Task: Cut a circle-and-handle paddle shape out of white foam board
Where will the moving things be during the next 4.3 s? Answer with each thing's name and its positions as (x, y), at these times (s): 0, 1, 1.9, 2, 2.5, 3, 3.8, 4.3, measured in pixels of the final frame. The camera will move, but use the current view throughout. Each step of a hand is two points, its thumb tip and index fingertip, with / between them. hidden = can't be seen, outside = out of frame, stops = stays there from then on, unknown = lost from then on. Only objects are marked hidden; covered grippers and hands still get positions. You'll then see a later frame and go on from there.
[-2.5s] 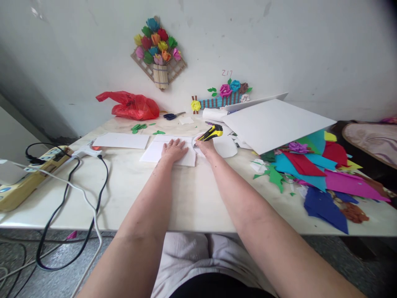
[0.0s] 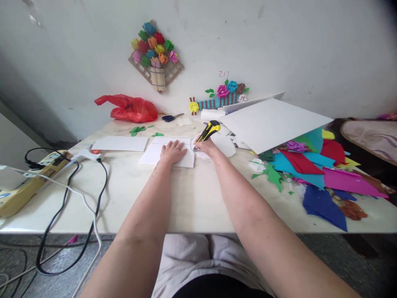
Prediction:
yellow and black utility knife: (208, 131) (221, 131) (208, 134) (212, 131) (220, 136) stops
rectangular white foam board offcut: (166, 155) (166, 155) (166, 155) (166, 155) (166, 155) (165, 151) (165, 148) (164, 142)
right hand: (196, 145)/(196, 142) (207, 135)/(206, 134) (215, 142)/(217, 140) (217, 141)/(220, 139) (201, 143)/(200, 139) (191, 156)/(188, 151) (186, 165)/(185, 151) (186, 164)/(185, 147)

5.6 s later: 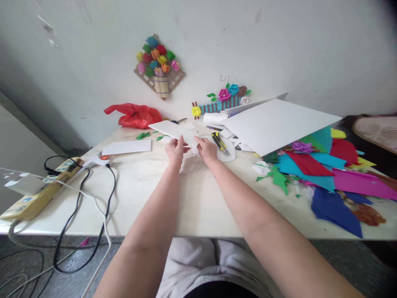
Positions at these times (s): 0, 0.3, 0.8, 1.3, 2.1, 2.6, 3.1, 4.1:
yellow and black utility knife: (219, 142) (219, 142) (219, 142) (219, 142) (219, 142) (219, 142) (221, 137) (226, 132)
white foam board paddle shape: (203, 148) (203, 148) (203, 148) (203, 148) (203, 148) (203, 148) (203, 148) (203, 139)
rectangular white foam board offcut: (174, 132) (168, 127) (165, 121) (136, 144) (131, 144) stops
left hand: (182, 133)/(182, 142) (172, 139)/(175, 143) (178, 140)/(179, 142) (155, 147)/(151, 146) (180, 143)/(180, 142) (183, 141)/(182, 141) (184, 141)/(180, 143) (170, 139)/(171, 140)
right hand: (199, 144)/(194, 137) (198, 143)/(197, 137) (194, 142)/(192, 144) (198, 144)/(195, 144) (199, 147)/(198, 143) (195, 151)/(200, 148) (216, 141)/(218, 140) (227, 142)/(226, 135)

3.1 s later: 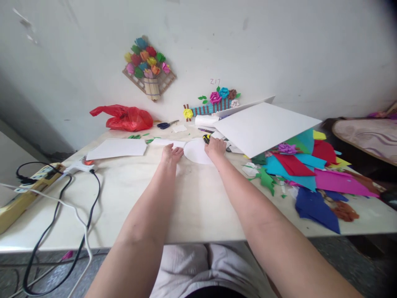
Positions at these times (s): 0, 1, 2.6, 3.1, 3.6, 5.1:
yellow and black utility knife: (210, 141) (215, 135) hidden (220, 149) stops
white foam board paddle shape: (195, 150) (188, 144) (193, 153) (194, 169) (195, 170) (186, 132)
left hand: (175, 145)/(171, 146) (160, 142)/(161, 143) (178, 143)/(177, 149) (184, 148)/(182, 156) (185, 150)/(182, 156) (173, 138)/(169, 145)
right hand: (207, 144)/(209, 142) (217, 144)/(217, 138) (211, 142)/(211, 144) unknown

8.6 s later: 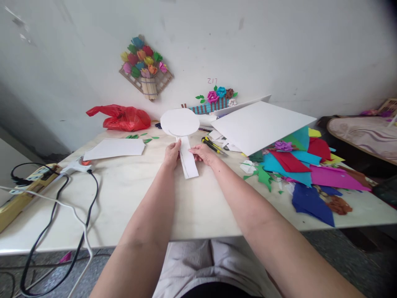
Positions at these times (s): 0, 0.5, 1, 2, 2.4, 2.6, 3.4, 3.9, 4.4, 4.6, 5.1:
yellow and black utility knife: (212, 145) (212, 145) (208, 142) (208, 144) (212, 128) (213, 137) (210, 138) (210, 139) (208, 138) (208, 137) (212, 139)
white foam board paddle shape: (181, 128) (189, 122) (186, 122) (181, 129) (180, 131) (181, 132) (181, 137) stops
left hand: (183, 139)/(181, 146) (184, 139)/(185, 149) (184, 138)/(184, 146) (185, 145)/(184, 147) (184, 146)/(184, 149) (185, 146)/(183, 150) (188, 142)/(187, 146) (201, 152)/(200, 145) (197, 146)/(196, 146) (195, 145)/(194, 147) (194, 142)/(193, 147)
right hand: (185, 150)/(190, 152) (183, 144)/(188, 150) (205, 143)/(205, 145) (214, 147)/(211, 143) (212, 135)/(213, 130) (214, 137)/(211, 132) (211, 134)/(209, 134) (205, 131)/(210, 135) (202, 129)/(206, 134) (201, 129)/(206, 133) (194, 141)/(194, 142)

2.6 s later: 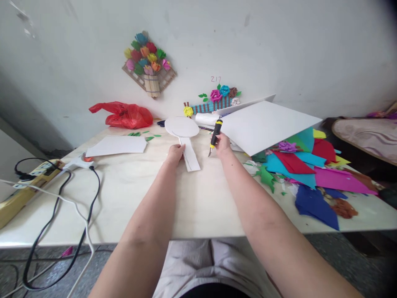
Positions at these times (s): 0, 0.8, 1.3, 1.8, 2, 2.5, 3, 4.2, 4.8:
left hand: (187, 145)/(185, 149) (191, 141)/(189, 145) (203, 151)/(202, 144) (199, 145)/(198, 145) (198, 144)/(196, 146) (197, 141)/(195, 146) (198, 170)/(192, 149) (197, 159)/(192, 148) (198, 161)/(193, 149)
right hand: (216, 136)/(213, 131) (213, 133)/(211, 133) (207, 130)/(213, 134) (204, 128)/(209, 133) (204, 127)/(209, 132) (197, 139)/(196, 140) (198, 137)/(202, 138) (199, 145)/(199, 143) (195, 143)/(197, 144)

